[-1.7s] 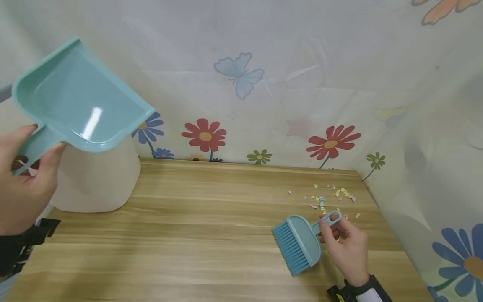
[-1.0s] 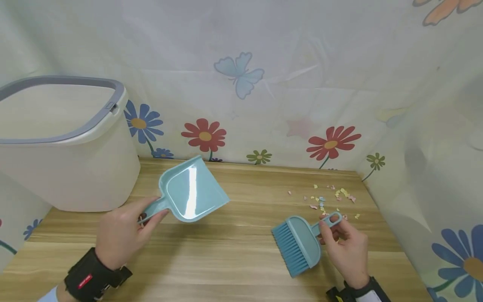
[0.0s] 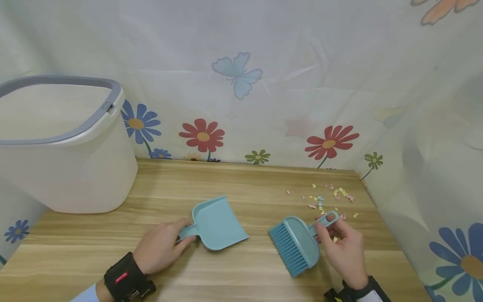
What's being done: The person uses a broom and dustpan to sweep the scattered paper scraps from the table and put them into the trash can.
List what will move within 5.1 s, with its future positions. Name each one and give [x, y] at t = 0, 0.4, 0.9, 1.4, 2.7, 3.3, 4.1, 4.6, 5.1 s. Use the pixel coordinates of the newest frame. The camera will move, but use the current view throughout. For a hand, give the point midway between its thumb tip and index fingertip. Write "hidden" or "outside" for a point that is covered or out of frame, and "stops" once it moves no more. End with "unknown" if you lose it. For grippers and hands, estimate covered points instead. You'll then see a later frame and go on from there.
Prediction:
light blue hand broom: [298, 243] [322, 211] [332, 194] [313, 194] [270, 197] [281, 204] [300, 215] [252, 208] [231, 213]
pile of colored paper scraps: [317, 203] [317, 203] [318, 203] [309, 205] [274, 211] [267, 223] [267, 223] hidden hidden
right hand: [318, 219] [342, 192] [345, 180] [321, 180] [278, 192] [289, 195] [301, 195] [254, 201] [232, 202]

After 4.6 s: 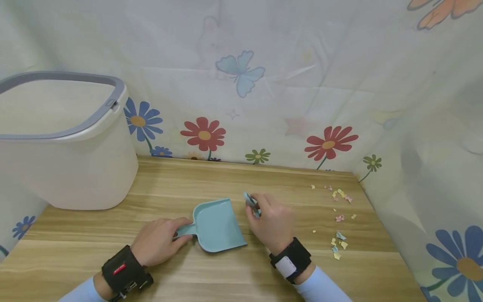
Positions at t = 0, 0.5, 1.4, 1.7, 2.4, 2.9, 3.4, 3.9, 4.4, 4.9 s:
light blue dustpan: [217, 226] [215, 227] [213, 226] [222, 235] [225, 242] [217, 230] [214, 228] [213, 228] [210, 217] [195, 193]
light blue hand broom: [252, 206] [232, 210] [250, 207] [253, 206] [253, 205] [256, 205] [251, 216] [253, 217] [277, 218] [300, 234]
pile of colored paper scraps: hidden hidden [216, 228] [223, 238] [226, 245] [218, 233] [216, 230] [216, 229] [212, 218] [197, 194]
left hand: [199, 227] [199, 228] [197, 226] [203, 231] [207, 235] [199, 228] [197, 226] [197, 225] [193, 216] [174, 198]
right hand: [255, 199] [232, 200] [261, 187] [265, 186] [266, 184] [267, 186] [256, 196] [264, 194] [288, 196] [315, 212]

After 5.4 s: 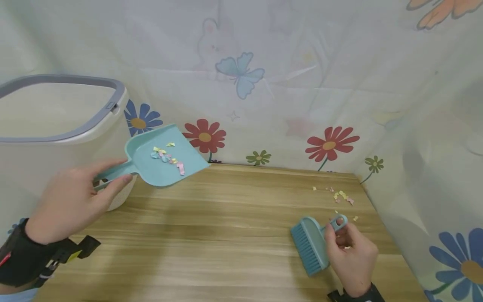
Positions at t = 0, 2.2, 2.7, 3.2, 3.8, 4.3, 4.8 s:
light blue dustpan: [162, 156] hidden hidden [90, 101] [178, 175] [202, 213] [210, 226]
light blue hand broom: [312, 243] [315, 244] [315, 244] [315, 244] [314, 244] [316, 245] [337, 225]
right hand: [332, 223] [336, 223] [337, 224] [335, 224] [335, 224] [337, 224] [361, 203]

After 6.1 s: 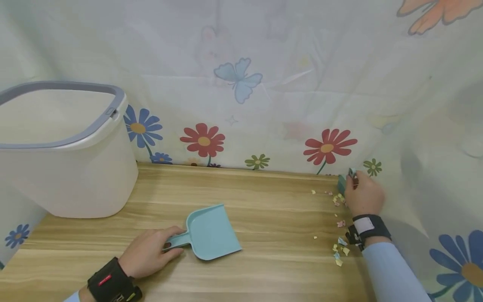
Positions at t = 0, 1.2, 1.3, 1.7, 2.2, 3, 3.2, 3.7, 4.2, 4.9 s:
light blue dustpan: [211, 232] [214, 227] [214, 227] [216, 228] [222, 229] [225, 229] [225, 229] [222, 229] [219, 227] [219, 227]
light blue hand broom: [343, 185] [264, 210] [262, 213] [282, 207] [294, 219] [256, 219] [249, 219] [260, 212] [255, 212] [255, 211]
pile of colored paper scraps: [338, 199] hidden hidden [268, 223] [268, 223] [248, 224] [241, 226] [234, 224] [232, 222] [229, 224]
left hand: [192, 238] [195, 234] [195, 233] [196, 232] [203, 230] [206, 229] [207, 229] [204, 228] [201, 226] [200, 225]
right hand: [351, 177] [268, 217] [267, 220] [293, 196] [303, 201] [256, 198] [255, 198] [269, 191] [259, 191] [264, 189]

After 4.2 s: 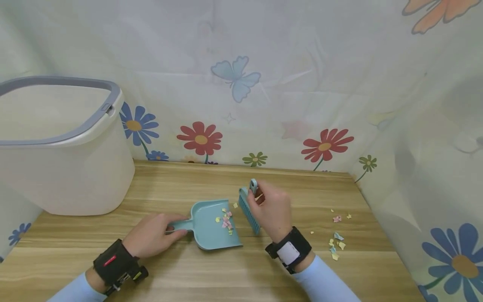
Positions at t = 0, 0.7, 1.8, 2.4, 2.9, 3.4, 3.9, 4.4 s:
light blue dustpan: [213, 225] [213, 225] [206, 221] [209, 221] [209, 222] [207, 222] [207, 222] [206, 215]
light blue hand broom: [249, 210] [250, 209] [237, 209] [244, 210] [250, 207] [245, 212] [251, 212] [280, 221]
pile of colored paper scraps: [226, 221] [223, 222] [216, 220] [219, 219] [218, 221] [217, 220] [217, 221] [217, 214]
left hand: [195, 223] [194, 223] [188, 219] [191, 218] [191, 218] [189, 218] [189, 218] [187, 211]
right hand: [254, 188] [259, 187] [248, 186] [258, 185] [267, 183] [253, 189] [264, 188] [296, 196]

